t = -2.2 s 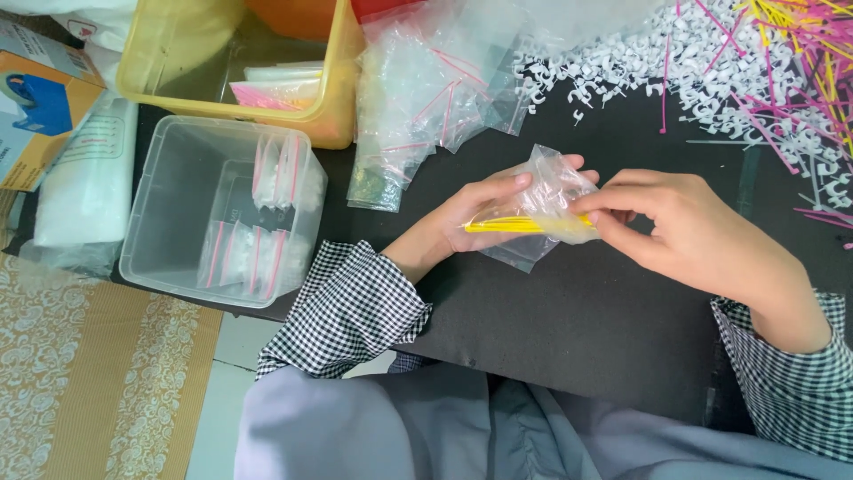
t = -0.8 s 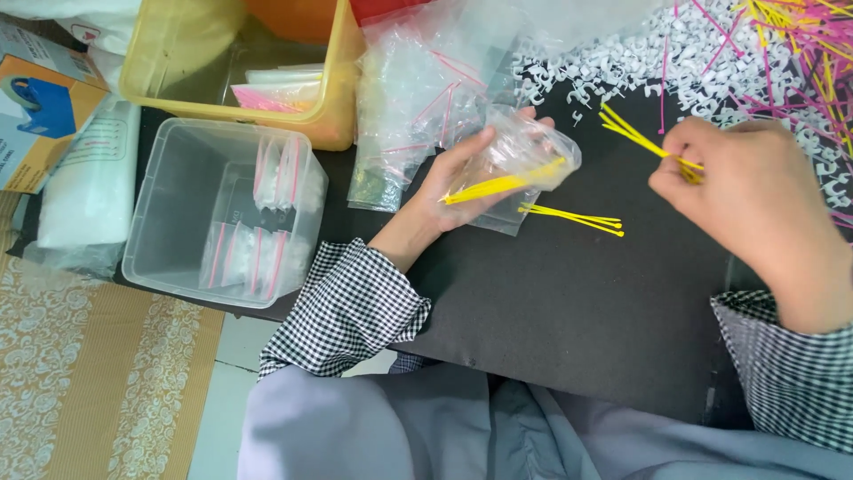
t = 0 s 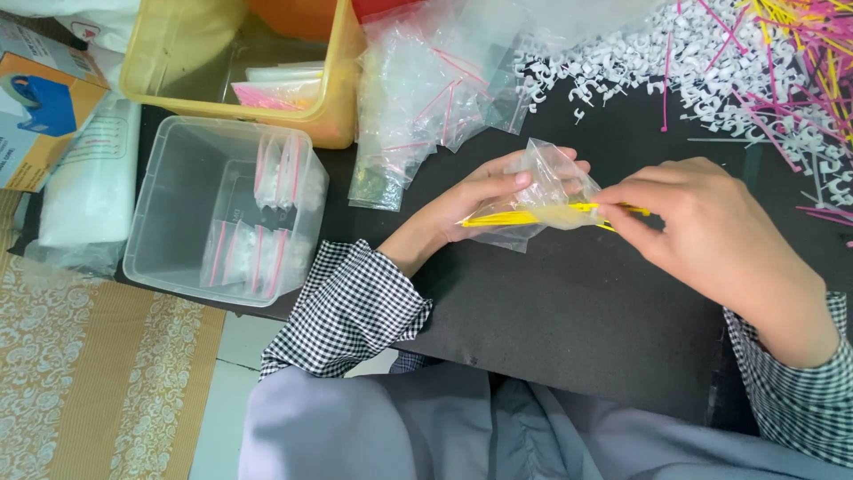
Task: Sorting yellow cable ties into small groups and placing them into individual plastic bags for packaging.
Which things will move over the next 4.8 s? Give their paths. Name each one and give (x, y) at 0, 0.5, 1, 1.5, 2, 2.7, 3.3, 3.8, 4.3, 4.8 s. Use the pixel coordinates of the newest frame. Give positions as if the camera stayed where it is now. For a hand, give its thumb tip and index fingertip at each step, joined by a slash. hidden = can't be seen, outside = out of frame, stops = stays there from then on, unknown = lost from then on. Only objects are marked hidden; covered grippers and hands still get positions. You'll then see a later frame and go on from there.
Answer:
clear plastic bag with yellow cable ties: (536, 200) (536, 214) (538, 213) (533, 211) (510, 162) (530, 188) (531, 207) (540, 215) (534, 214) (534, 207)
small bunch of yellow cable ties: (593, 211) (555, 224) (551, 219) hidden hidden hidden hidden hidden hidden hidden
small bunch of yellow cable ties: hidden hidden hidden hidden (576, 216) (657, 164) (555, 209) hidden hidden hidden
left hand: (529, 182)/(570, 156) (531, 186)/(582, 168) (527, 176)/(578, 165) (528, 177)/(577, 163) (475, 117)/(514, 97) (509, 149)/(551, 134) (531, 177)/(572, 161) (531, 176)/(579, 167) (526, 170)/(572, 162) (527, 162)/(572, 154)
right hand: (618, 217)/(608, 204) (564, 222)/(567, 207) (616, 219)/(598, 205) (595, 236)/(570, 215) (604, 223)/(615, 188) (676, 184)/(684, 167) (592, 205)/(585, 195) (605, 206)/(585, 176) (614, 224)/(602, 209) (591, 220)/(583, 204)

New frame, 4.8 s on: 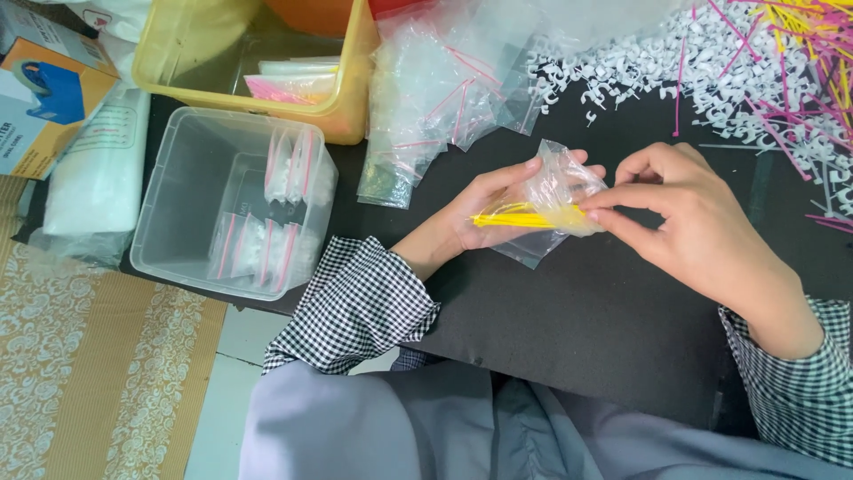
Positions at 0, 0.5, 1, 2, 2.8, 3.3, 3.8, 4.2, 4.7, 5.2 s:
clear plastic bag with yellow cable ties: (544, 207) (545, 201) (571, 206) (601, 198) (607, 225) (606, 252) (631, 210) (603, 158) (607, 180) (608, 198)
left hand: (538, 161)/(584, 154) (536, 149)/(582, 147) (561, 222)/(575, 220) (569, 227)/(583, 225) (577, 242)/(601, 228) (574, 269)/(592, 262) (566, 253)/(591, 240) (552, 209)/(567, 203) (546, 225)/(564, 216) (546, 239)/(564, 240)
right hand: (602, 221)/(594, 205) (600, 226)/(583, 197) (630, 197)/(614, 183) (678, 146)/(675, 113) (633, 151)/(646, 149) (622, 203)/(632, 195) (792, 69)/(784, 75) (670, 146)/(648, 107) (722, 108)/(714, 91) (745, 112)/(729, 107)

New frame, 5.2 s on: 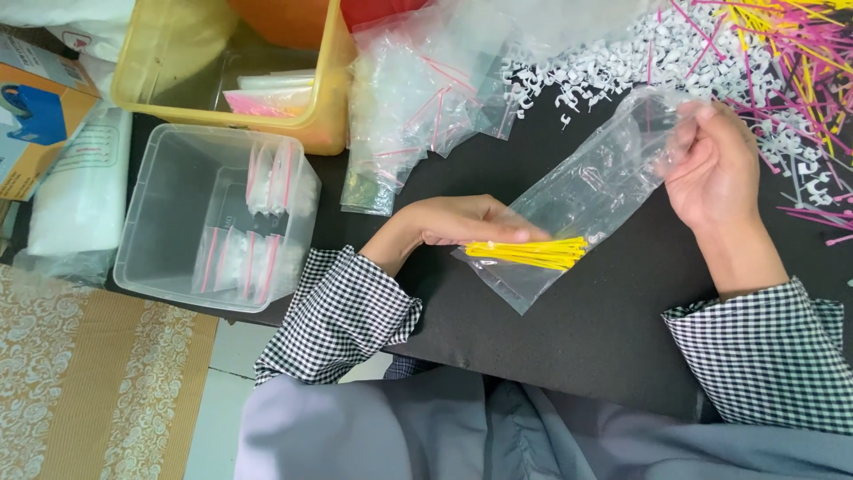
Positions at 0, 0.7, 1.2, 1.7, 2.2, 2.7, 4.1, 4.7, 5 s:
clear plastic bag with yellow cable ties: (581, 197) (522, 247) (526, 261) (522, 282) (516, 297) (526, 279) (540, 249) (537, 243) (541, 229)
left hand: (521, 240)/(542, 240) (531, 199)/(546, 156) (527, 208)/(555, 178) (551, 214)/(565, 203) (550, 229)/(561, 225) (554, 221)/(561, 221) (534, 184)/(536, 158) (513, 161)/(522, 148) (538, 199)/(531, 147)
right hand: (707, 110)/(692, 105) (600, 175)/(579, 165) (671, 145)/(640, 164) (583, 200)/(583, 199) (580, 192)/(577, 212) (621, 166)/(605, 164) (616, 175)/(606, 166) (631, 163)/(601, 149) (596, 194)/(585, 185)

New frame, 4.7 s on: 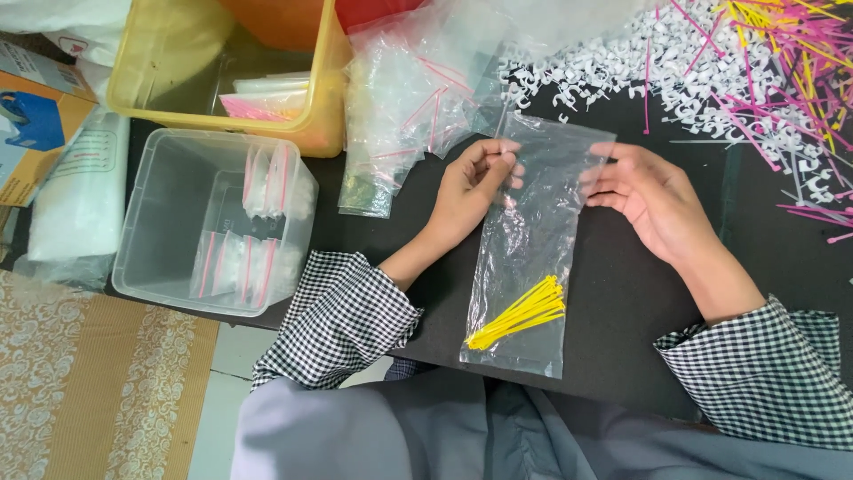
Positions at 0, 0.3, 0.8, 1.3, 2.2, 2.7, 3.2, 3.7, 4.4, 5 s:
clear plastic bag with yellow cable ties: (533, 244) (537, 229) (546, 222) (534, 216) (547, 213) (549, 239) (545, 221) (563, 231) (564, 249) (556, 257)
left hand: (508, 162)/(517, 149) (533, 199)/(526, 148) (536, 235)/(545, 180) (496, 148)/(524, 153) (536, 228)/(546, 168) (532, 253)/(557, 199) (537, 232)/(551, 183) (532, 227)/(536, 170) (554, 308)/(552, 243) (550, 313)/(549, 246)
right hand: (626, 163)/(596, 149) (591, 194)/(581, 185) (616, 167)/(603, 166) (585, 206)/(575, 203) (622, 171)/(601, 176) (654, 148)/(633, 150) (612, 182)/(619, 132) (654, 189)/(729, 128) (533, 268)/(526, 210) (575, 228)/(575, 173)

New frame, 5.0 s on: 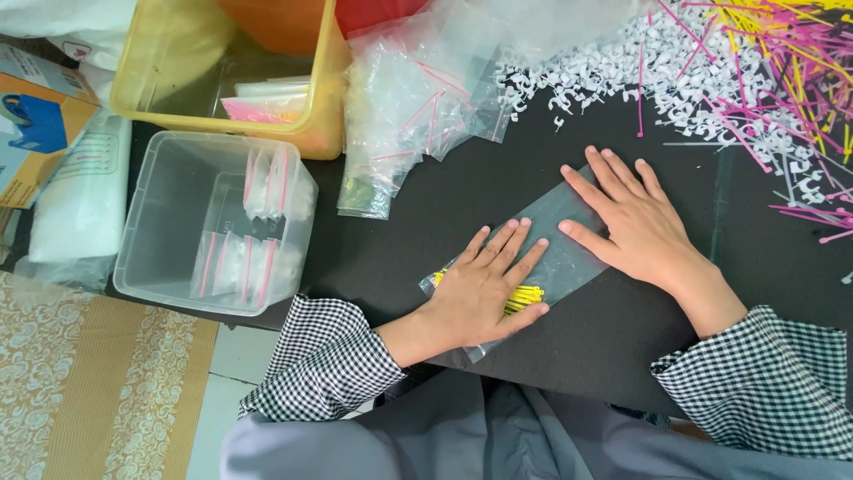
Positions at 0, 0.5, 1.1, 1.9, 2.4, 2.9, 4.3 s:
clear plastic bag with yellow cable ties: (549, 253) (546, 257) (559, 205) (568, 185) (560, 183) (574, 202) (564, 225)
left hand: (544, 309)/(543, 242) (526, 274)/(528, 230) (553, 157)/(546, 157) (543, 129)/(543, 135) (541, 127)/(531, 141) (553, 149)/(558, 143) (545, 157)/(547, 165)
right hand: (568, 225)/(567, 171) (622, 200)/(633, 183) (665, 170)/(667, 120) (588, 231)/(576, 190) (585, 236)/(573, 201) (624, 178)/(611, 154) (620, 189)/(614, 151)

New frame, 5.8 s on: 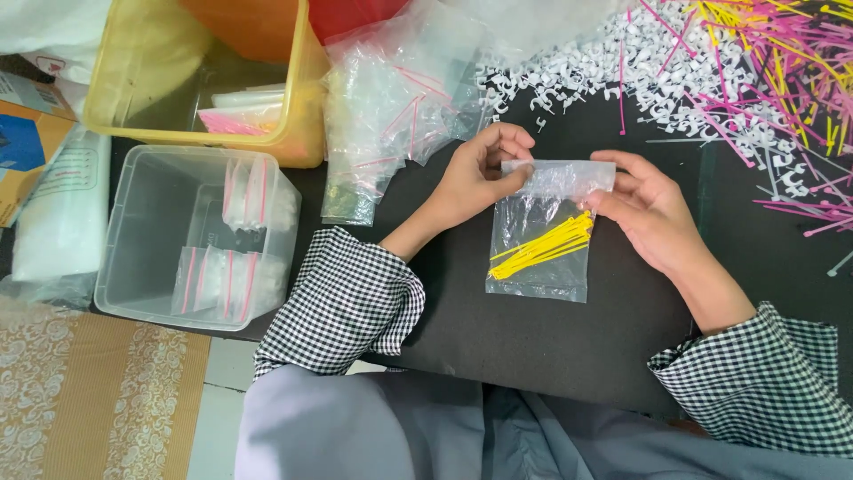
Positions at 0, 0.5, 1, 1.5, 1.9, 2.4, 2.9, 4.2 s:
clear plastic bag with yellow cable ties: (546, 229) (546, 227) (558, 228) (548, 239) (547, 233) (549, 227) (550, 225) (543, 202)
left hand: (524, 178)/(528, 146) (528, 179)/(538, 168) (532, 185)/(545, 159) (521, 193)/(525, 189) (529, 189)/(540, 171) (526, 193)/(535, 154) (535, 193)/(540, 179) (523, 175)/(542, 148)
right hand: (596, 203)/(593, 157) (601, 195)/(600, 172) (608, 187)/(601, 165) (614, 198)/(606, 195) (611, 204)/(592, 202) (601, 207)/(599, 151) (605, 196)/(594, 171) (598, 203)/(587, 156)

